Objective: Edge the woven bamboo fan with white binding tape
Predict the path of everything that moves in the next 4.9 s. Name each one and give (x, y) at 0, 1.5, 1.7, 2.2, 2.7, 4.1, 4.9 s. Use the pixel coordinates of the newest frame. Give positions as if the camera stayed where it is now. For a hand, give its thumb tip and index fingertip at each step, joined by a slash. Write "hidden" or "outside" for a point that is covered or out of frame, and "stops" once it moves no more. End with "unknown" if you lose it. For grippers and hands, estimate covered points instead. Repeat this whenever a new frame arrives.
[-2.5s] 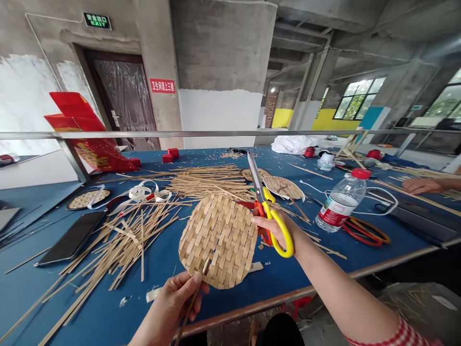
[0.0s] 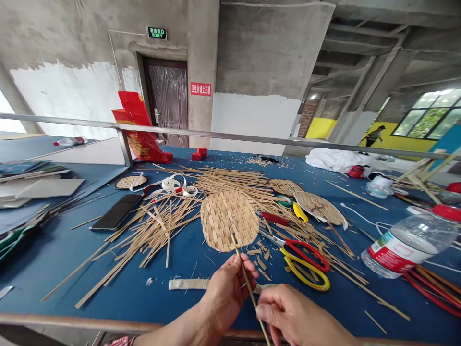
woven bamboo fan with stick handle: (229, 221) (243, 231) (244, 232) (244, 233) (241, 233) (248, 237) (236, 232)
left hand: (241, 257)/(245, 258) (257, 275)/(259, 285) (259, 277)/(262, 286) (258, 281)/(261, 289) (254, 281)/(259, 286) (261, 290)/(265, 299) (251, 279)/(254, 285)
right hand: (257, 307)/(267, 327) (251, 199)/(258, 208) (251, 209)/(254, 215) (271, 182)/(270, 191) (261, 206)/(259, 211) (257, 193)/(258, 200) (261, 210)/(247, 200)

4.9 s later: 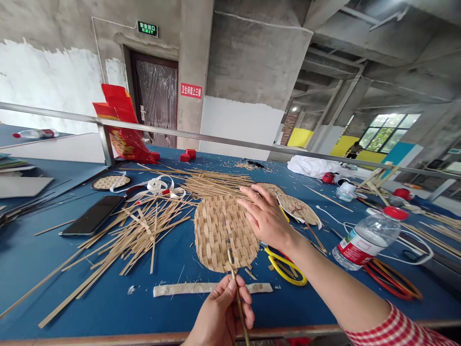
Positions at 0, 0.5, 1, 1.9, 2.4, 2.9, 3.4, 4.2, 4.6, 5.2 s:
woven bamboo fan with stick handle: (225, 234) (206, 218) (201, 203) (218, 217) (219, 216) (216, 220) (197, 251) (196, 256) stops
left hand: (239, 278)/(241, 284) (221, 259)/(225, 259) (223, 243)/(227, 243) (213, 245)/(214, 242) (213, 244)/(215, 235) (188, 233)/(195, 224) (181, 283)/(183, 296) (200, 257)/(199, 250) stops
right hand: (249, 211)/(237, 202) (250, 236)/(239, 228) (231, 290)/(233, 304) (246, 303)/(243, 316) (243, 310)/(237, 323) (254, 309)/(249, 324) (263, 253)/(256, 257) (210, 247)/(207, 244) (209, 251)/(208, 248) (210, 251)/(208, 249)

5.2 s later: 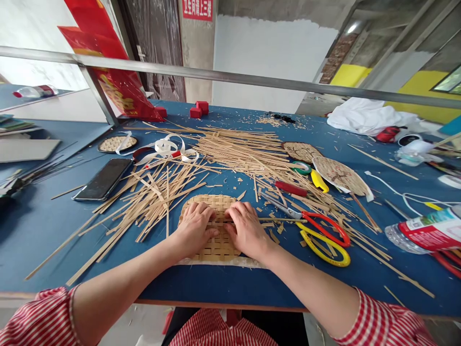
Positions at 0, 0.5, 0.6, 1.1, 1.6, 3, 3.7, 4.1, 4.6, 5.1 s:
left hand: (217, 230)/(214, 221) (217, 230)/(214, 222) (217, 230)/(214, 222) (219, 231)/(216, 220) (216, 230)/(223, 217) (225, 229)/(230, 220) (226, 229)/(229, 221) (220, 221)/(223, 209) (218, 227)/(219, 218) (219, 226)/(221, 217)
right hand: (229, 223)/(227, 221) (228, 224)/(227, 221) (228, 224)/(227, 222) (228, 225)/(227, 220) (239, 227)/(238, 219) (231, 228)/(236, 217) (233, 227)/(237, 219) (231, 230)/(236, 219) (232, 230)/(230, 213) (231, 229)/(229, 213)

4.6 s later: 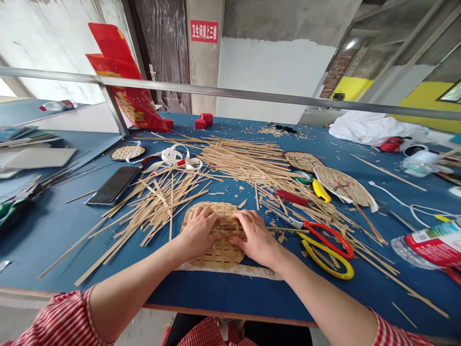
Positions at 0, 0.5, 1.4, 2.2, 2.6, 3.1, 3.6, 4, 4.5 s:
right hand: (233, 237)/(231, 221) (232, 236)/(230, 220) (232, 236)/(229, 220) (232, 236)/(230, 220) (231, 237)/(230, 220) (232, 236)/(230, 220) (232, 237)/(230, 216) (231, 236)/(226, 212) (227, 234)/(225, 212)

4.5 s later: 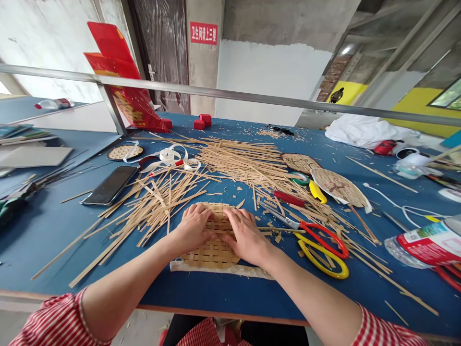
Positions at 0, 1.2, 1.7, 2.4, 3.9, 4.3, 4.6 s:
woven bamboo fan with stick handle: (211, 235) (210, 235) (210, 235) (211, 236) (212, 235) (213, 235) (211, 220)
left hand: (214, 235)/(214, 221) (213, 234)/(219, 215) (213, 234)/(221, 216) (215, 235)/(222, 214) (217, 229)/(216, 203) (219, 233)/(216, 206) (174, 178)/(180, 172)
right hand: (225, 234)/(223, 212) (224, 234)/(221, 210) (225, 234)/(222, 206) (223, 233)/(222, 207) (236, 221)/(232, 203) (259, 228)/(258, 229) (260, 218)/(260, 221)

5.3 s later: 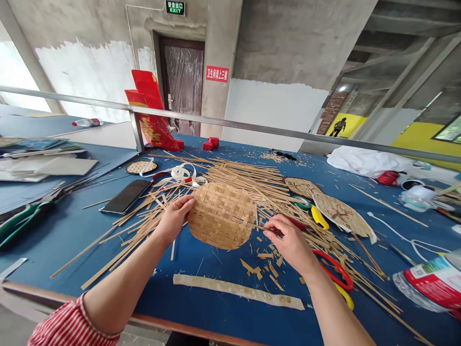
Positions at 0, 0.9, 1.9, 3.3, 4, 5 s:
woven bamboo fan with stick handle: (221, 215) (231, 197) (225, 210) (233, 203) (229, 210) (237, 234)
strip of white binding tape: (9, 272) (9, 272) (9, 272) outside outside (190, 257)
left hand: (196, 200)/(199, 198) (200, 204)/(205, 199) (198, 202)/(200, 205) outside outside (206, 178)/(217, 176)
right hand: (266, 229)/(265, 232) (266, 226)/(262, 230) (253, 250)/(255, 258) (250, 247)/(255, 253) (248, 251)/(253, 256) (263, 275)/(269, 285)

